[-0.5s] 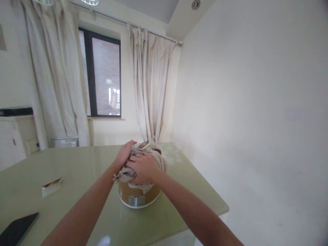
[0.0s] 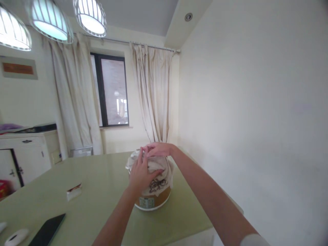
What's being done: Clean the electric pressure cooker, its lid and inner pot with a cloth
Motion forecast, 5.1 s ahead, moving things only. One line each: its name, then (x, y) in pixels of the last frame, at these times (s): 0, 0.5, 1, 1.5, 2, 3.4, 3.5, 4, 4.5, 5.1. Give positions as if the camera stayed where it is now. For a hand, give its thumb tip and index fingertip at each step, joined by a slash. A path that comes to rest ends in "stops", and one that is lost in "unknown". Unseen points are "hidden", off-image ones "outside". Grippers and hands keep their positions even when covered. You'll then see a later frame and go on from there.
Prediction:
beige patterned cloth: (155, 173) (149, 176) (144, 179) (138, 193) (132, 206) (130, 172) (138, 167) (140, 179) (135, 191) (136, 189)
right hand: (143, 151)/(141, 148) (147, 149)/(146, 149) (147, 149)/(144, 148) (148, 146)/(144, 150) (145, 149)/(144, 150) (145, 150)/(144, 149) (147, 148)/(144, 150) stops

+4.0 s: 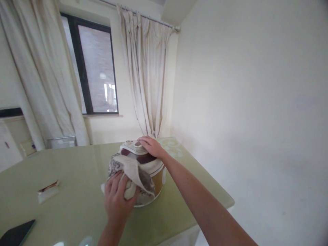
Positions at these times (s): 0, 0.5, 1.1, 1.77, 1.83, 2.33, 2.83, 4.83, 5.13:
beige patterned cloth: (130, 177) (125, 190) (126, 188) (129, 164) (131, 165) (137, 168) (176, 180) hidden (152, 161)
left hand: (134, 184)/(131, 179) (127, 196)/(127, 192) (123, 195)/(132, 189) (135, 159)/(135, 152) (137, 164)/(138, 157) (149, 178)/(158, 175) (168, 177)/(174, 158) (132, 147)/(140, 141) (133, 144)/(140, 142)
right hand: (140, 141)/(136, 141) (140, 141)/(137, 141) (140, 141)/(136, 141) (142, 139)/(136, 141) (143, 138)/(136, 141) (159, 143)/(147, 144) (167, 183)/(175, 158) unknown

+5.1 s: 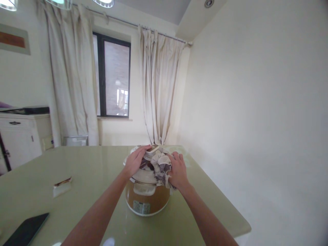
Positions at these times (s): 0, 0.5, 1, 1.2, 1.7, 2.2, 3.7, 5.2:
beige patterned cloth: (161, 167) (147, 184) (149, 188) (146, 184) (155, 188) (149, 182) (167, 190) (151, 188)
left hand: (144, 148)/(151, 147) (144, 147)/(151, 147) (145, 149)/(150, 147) (145, 148)/(151, 147) (145, 148)/(150, 147) (146, 148)/(151, 147) (154, 152)/(154, 147) (153, 149)/(153, 147)
right hand: (165, 166)/(163, 159) (145, 189)/(145, 174) (155, 186)/(153, 173) (148, 182)/(144, 170) (159, 181)/(153, 169) (150, 182)/(145, 169) (166, 184)/(168, 175) (157, 183)/(152, 173)

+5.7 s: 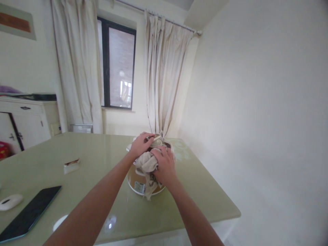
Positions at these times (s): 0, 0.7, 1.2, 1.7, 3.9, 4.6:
beige patterned cloth: (150, 167) (179, 164) (158, 153) (163, 180) (109, 179) (109, 179)
pressure cooker lid: (151, 148) (151, 148) (151, 148) (151, 148) (155, 153) (157, 156)
gold and white pressure cooker body: (148, 176) (148, 176) (148, 176) (148, 176) (152, 181) (156, 185)
left hand: (153, 138)/(155, 136) (152, 138)/(155, 137) (150, 134)/(155, 136) (148, 133)/(151, 132) (129, 150)/(135, 153) (130, 158)/(136, 162)
right hand: (153, 163)/(150, 153) (177, 160)/(174, 158) (163, 146)/(162, 142) (163, 178)/(168, 166) (152, 146)/(153, 146) (154, 146)/(155, 147)

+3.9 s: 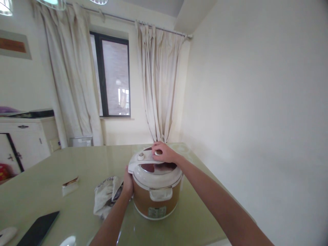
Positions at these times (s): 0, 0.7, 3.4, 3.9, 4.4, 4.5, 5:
beige patterned cloth: (108, 196) (108, 196) (108, 196) (108, 196) (116, 200) (117, 201) (173, 205)
pressure cooker lid: (156, 165) (159, 168) (171, 208) (167, 209) (165, 206) (163, 208) (160, 215)
gold and white pressure cooker body: (156, 197) (160, 202) (150, 162) stops
left hand: (129, 164)/(136, 166) (130, 172)/(138, 175) (159, 222)/(161, 212) (150, 217)/(152, 209) unknown

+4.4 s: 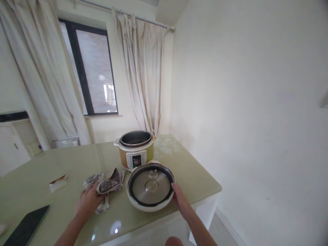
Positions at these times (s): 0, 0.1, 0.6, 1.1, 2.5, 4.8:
beige patterned cloth: (107, 188) (108, 189) (157, 183) (142, 191) (151, 199) (142, 182)
pressure cooker lid: (151, 186) (150, 187) (147, 193) (147, 193) hidden hidden
right hand: (172, 183)/(167, 184) (170, 184)/(165, 183) (166, 192)/(163, 183) (167, 191)/(165, 178) unknown

